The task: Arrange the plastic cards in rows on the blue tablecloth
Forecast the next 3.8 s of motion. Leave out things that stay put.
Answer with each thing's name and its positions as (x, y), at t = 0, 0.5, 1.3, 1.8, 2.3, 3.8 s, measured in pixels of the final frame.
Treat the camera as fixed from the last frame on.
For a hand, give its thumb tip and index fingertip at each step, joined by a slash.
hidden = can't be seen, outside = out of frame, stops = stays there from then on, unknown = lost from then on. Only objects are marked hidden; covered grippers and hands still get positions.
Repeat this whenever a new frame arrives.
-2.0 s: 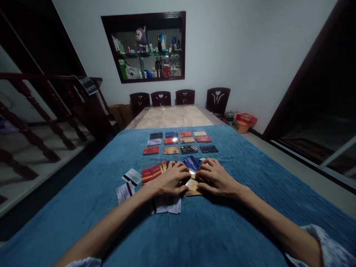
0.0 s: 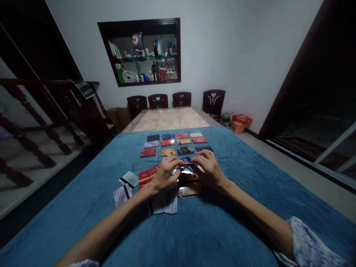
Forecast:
gold plastic card: (187, 165) (185, 164) (184, 165) (185, 166) (183, 164) (167, 151)
left hand: (180, 168)/(185, 166) (178, 164)/(182, 165) (172, 168)/(179, 160) (172, 170)/(179, 162) (174, 171)/(180, 159) (162, 157)/(165, 151)
right hand: (192, 165)/(188, 163) (190, 166)/(187, 165) (192, 166)/(186, 162) (192, 167)/(185, 161) (191, 168)/(186, 158) (176, 154)/(175, 151)

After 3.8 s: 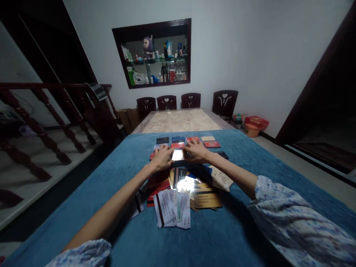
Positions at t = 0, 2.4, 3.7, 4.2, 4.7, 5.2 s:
right hand: (187, 158)/(186, 155) (188, 157)/(186, 153) (226, 170)/(222, 169) (232, 176)/(220, 169) (230, 177)/(221, 173) (234, 179)/(224, 174)

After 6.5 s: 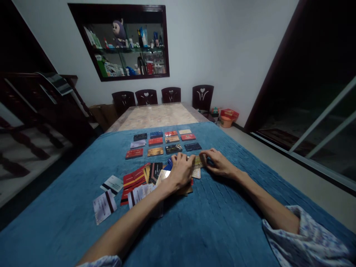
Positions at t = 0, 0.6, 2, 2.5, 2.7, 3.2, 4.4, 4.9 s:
cream plastic card: (197, 161) (197, 162) (193, 153) (190, 143) (190, 139) (187, 132) stops
left hand: (188, 168)/(194, 159) (190, 170)/(193, 160) (188, 160)/(188, 154) (182, 149)/(184, 145) (181, 146)/(183, 142) (181, 138)/(183, 137) (180, 135)/(181, 135) (179, 136)/(180, 134)
right hand: (205, 163)/(198, 156) (203, 167)/(197, 156) (200, 158)/(195, 151) (197, 147)/(193, 141) (195, 144)/(191, 138) (194, 136)/(191, 134) (191, 133)/(188, 133) unknown

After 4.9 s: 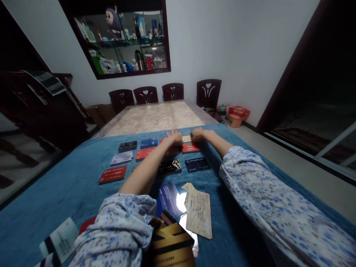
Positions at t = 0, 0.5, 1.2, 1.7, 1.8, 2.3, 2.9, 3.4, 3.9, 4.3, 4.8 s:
dark blue plastic card: (172, 200) (172, 200) (172, 200) (172, 200) (172, 200) (172, 200) (172, 200) (176, 191) (176, 191) (175, 193) (171, 184)
left hand: (179, 145)/(180, 141) (178, 142)/(181, 140) (172, 150)/(178, 146) (164, 174)/(170, 172) (163, 179)/(169, 176) (163, 199)/(167, 198) (165, 200)/(171, 197) (177, 204)/(171, 197) (172, 203)/(169, 200) (168, 203)/(171, 196) (161, 186)/(164, 192)

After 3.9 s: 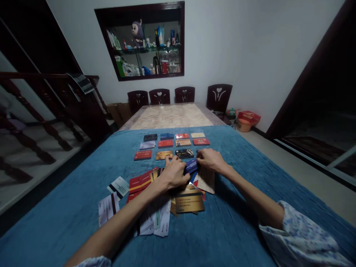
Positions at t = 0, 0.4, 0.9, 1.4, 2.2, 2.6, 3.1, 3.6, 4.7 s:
dark blue plastic card: (191, 166) (191, 167) (188, 161) (187, 160) (186, 157) (185, 156) (184, 156) (182, 157) (172, 148)
left hand: (188, 174)/(185, 173) (185, 174)/(186, 171) (180, 163)/(181, 168) (177, 160)/(183, 158) (174, 162)/(181, 152) (176, 163)/(180, 150) (175, 163)/(178, 151) (172, 165)/(176, 156) (166, 155)/(167, 151)
right hand: (200, 159)/(197, 159) (203, 169)/(192, 163) (196, 159)/(191, 159) (197, 158)/(190, 152) (197, 161)/(190, 152) (196, 160)/(189, 148) (194, 161)/(189, 148) (192, 164)/(187, 153) (181, 153)/(177, 150)

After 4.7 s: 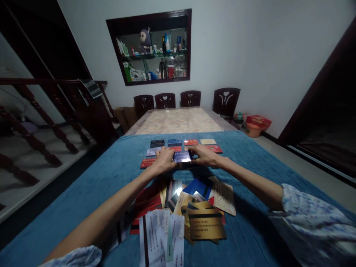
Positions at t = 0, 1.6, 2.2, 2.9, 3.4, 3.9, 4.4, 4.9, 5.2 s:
dark blue plastic card: (182, 156) (175, 138) (174, 141) stops
left hand: (175, 164)/(176, 159) (168, 146)/(170, 143) unknown
right hand: (192, 162)/(187, 158) (183, 145)/(181, 141) (182, 146)/(180, 144) (183, 146)/(180, 142) (184, 141)/(180, 135) (187, 150)/(184, 150) (193, 167)/(192, 168) (204, 184)/(203, 185) (210, 196)/(209, 197)

